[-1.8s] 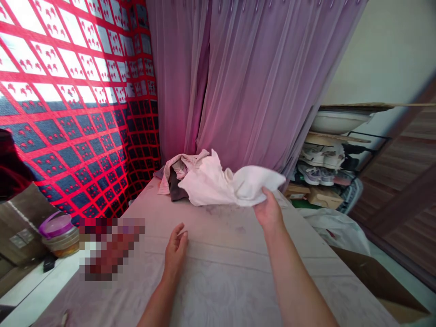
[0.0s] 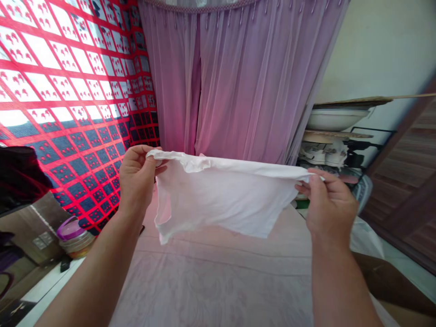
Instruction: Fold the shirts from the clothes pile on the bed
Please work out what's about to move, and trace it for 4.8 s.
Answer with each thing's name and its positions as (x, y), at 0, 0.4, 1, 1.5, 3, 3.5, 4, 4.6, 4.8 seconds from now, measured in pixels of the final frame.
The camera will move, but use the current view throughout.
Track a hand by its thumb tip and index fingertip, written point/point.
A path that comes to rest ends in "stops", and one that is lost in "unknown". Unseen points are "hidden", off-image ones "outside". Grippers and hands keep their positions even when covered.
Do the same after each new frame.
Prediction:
white sleeveless shirt: (221, 198) (219, 228) (220, 231) (220, 239) (221, 241) (220, 227) stops
left hand: (159, 154)/(155, 153) (185, 195)/(182, 181) (183, 241)/(181, 239) (174, 241)/(171, 238) (168, 266)/(172, 262) (181, 223)/(180, 228) (180, 234)/(175, 221) (176, 238)/(174, 239) (176, 237)/(173, 239)
right hand: (312, 176)/(308, 171) (250, 198)/(258, 184) (255, 249)/(258, 252) (267, 245)/(270, 246) (279, 272)/(278, 271) (265, 234)/(263, 235) (263, 241)/(266, 233) (263, 245)/(269, 251) (266, 247)/(273, 255)

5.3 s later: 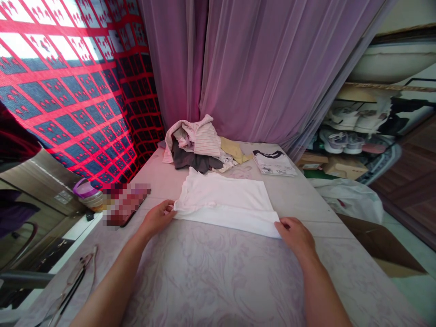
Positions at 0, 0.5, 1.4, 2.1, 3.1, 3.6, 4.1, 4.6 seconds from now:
left hand: (176, 213)/(177, 208) (177, 211)/(173, 214) (178, 208)/(178, 210) (170, 211)/(174, 202) (216, 215)/(222, 210) (228, 238)/(229, 218) (224, 237)/(229, 223) (224, 238)/(230, 227)
right hand: (278, 222)/(278, 227) (277, 224)/(276, 222) (275, 219)/(273, 217) (279, 222)/(277, 213) (270, 219)/(267, 209) (254, 233)/(252, 217) (253, 219)/(248, 211) (238, 208)/(237, 208)

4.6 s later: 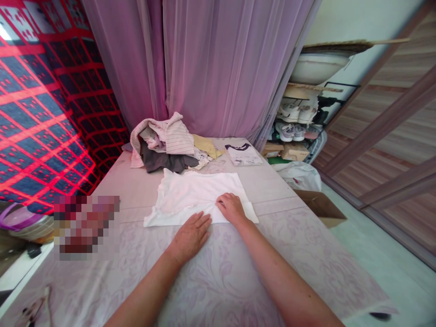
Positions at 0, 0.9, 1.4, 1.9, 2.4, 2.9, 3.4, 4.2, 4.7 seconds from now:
left hand: (208, 233)/(212, 221) (185, 234)/(184, 220) (147, 228)/(145, 225) (146, 224)/(146, 227) (157, 228)/(159, 228) (159, 230)/(161, 226) stops
right hand: (217, 202)/(216, 202) (206, 230)/(201, 218) (202, 234)/(197, 221) (202, 234)/(197, 221) (202, 233)/(197, 221) (203, 234)/(198, 222) (178, 210)/(180, 211) (174, 220)/(179, 221) (179, 211)/(176, 212)

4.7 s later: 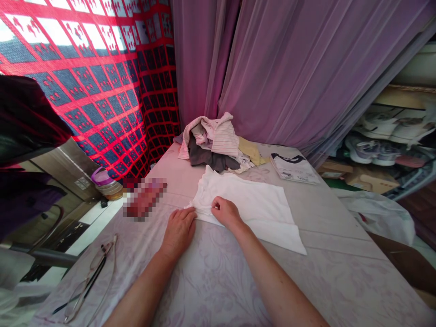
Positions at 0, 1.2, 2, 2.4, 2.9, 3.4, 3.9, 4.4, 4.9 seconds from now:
left hand: (194, 221)/(198, 220) (193, 221)/(197, 220) (196, 222)/(201, 208) (200, 216)/(202, 206) (216, 226)/(221, 226) (219, 227)/(228, 217) (223, 221)/(227, 215) (221, 225)/(221, 223) (222, 225)/(220, 227)
right hand: (216, 210)/(212, 209) (212, 212)/(208, 209) (212, 210)/(209, 209) (225, 213)/(222, 210) (236, 222)/(232, 218) (249, 218)/(243, 219) (289, 228)/(283, 224) (298, 234)/(296, 235) (300, 233)/(298, 234)

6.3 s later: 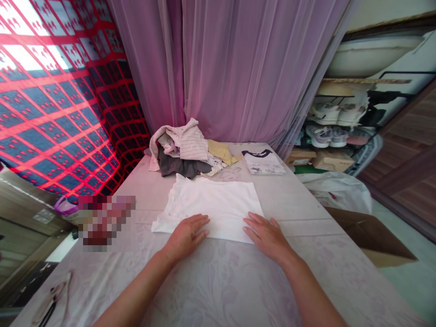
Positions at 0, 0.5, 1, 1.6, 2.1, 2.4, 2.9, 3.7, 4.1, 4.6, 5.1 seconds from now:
white sleeveless shirt: (213, 207) (213, 212) (213, 210) (213, 216) (214, 215) (216, 216) (216, 215) (214, 215) (212, 215) (212, 211) (213, 211)
left hand: (206, 230)/(209, 220) (179, 181)/(174, 178) (182, 178)/(176, 178) (174, 201)/(176, 197) (168, 202)/(173, 202) (184, 202)/(192, 192) (187, 201)/(193, 199) (187, 195)/(188, 195) (174, 194)/(173, 191) (175, 186)/(174, 182) (209, 209)/(204, 195)
right hand: (246, 226)/(243, 219) (253, 184)/(249, 179) (255, 185)/(252, 185) (261, 206)/(253, 205) (261, 209)/(253, 206) (259, 207)/(252, 206) (257, 210)/(252, 211) (247, 201)/(244, 197) (257, 201)/(257, 201) (256, 195)/(257, 187) (222, 204)/(226, 194)

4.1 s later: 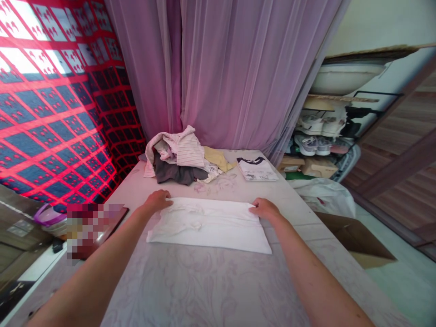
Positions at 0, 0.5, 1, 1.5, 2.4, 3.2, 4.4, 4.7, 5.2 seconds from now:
left hand: (170, 202)/(169, 199) (171, 194)/(170, 190) (206, 217)/(201, 203) (205, 216)/(201, 204) (205, 217)/(201, 204) (151, 236)/(151, 235) (153, 232)/(158, 227) (151, 234)/(156, 231) (154, 234)/(158, 230)
right hand: (253, 209)/(253, 208) (252, 203)/(253, 194) (219, 212)/(222, 201) (237, 212)/(240, 203) (240, 212)/(239, 206) (241, 211)/(241, 205) (208, 236)/(204, 237) (208, 241)/(204, 237) (207, 238)/(206, 240)

